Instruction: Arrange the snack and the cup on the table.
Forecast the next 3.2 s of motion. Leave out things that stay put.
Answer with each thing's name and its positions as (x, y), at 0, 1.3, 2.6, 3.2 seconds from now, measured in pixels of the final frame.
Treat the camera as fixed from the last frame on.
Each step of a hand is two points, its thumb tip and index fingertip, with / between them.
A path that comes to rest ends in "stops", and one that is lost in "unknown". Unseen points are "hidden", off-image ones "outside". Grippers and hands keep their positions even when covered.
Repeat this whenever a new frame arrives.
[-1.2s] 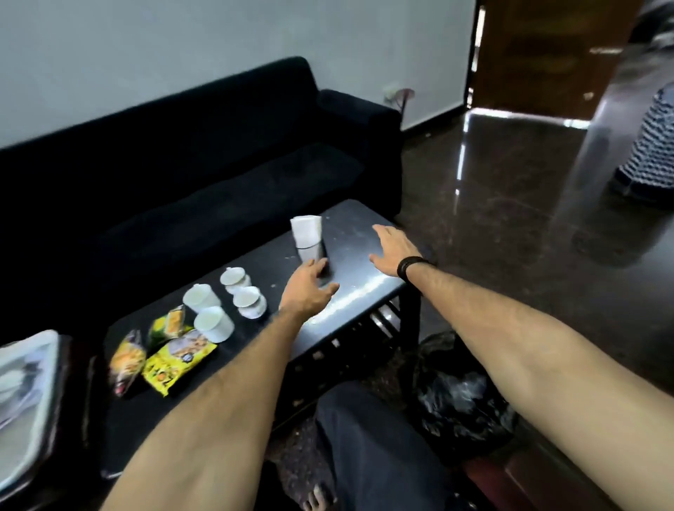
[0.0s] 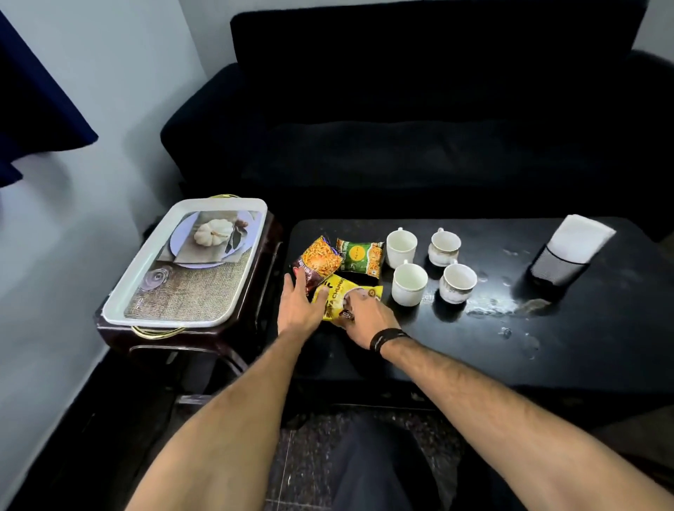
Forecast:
yellow snack packet: (348, 298) (343, 315) (330, 300) (334, 298)
red and orange snack packet: (317, 263) (317, 256) (322, 246) (322, 246)
green snack packet: (359, 258) (356, 252) (361, 243) (361, 243)
left hand: (326, 287)/(299, 266) (321, 271)/(315, 250) (318, 308)/(308, 283) (315, 301)/(309, 281)
right hand: (339, 318)/(349, 302) (353, 278)/(347, 250) (328, 308)/(335, 279) (334, 320)/(340, 288)

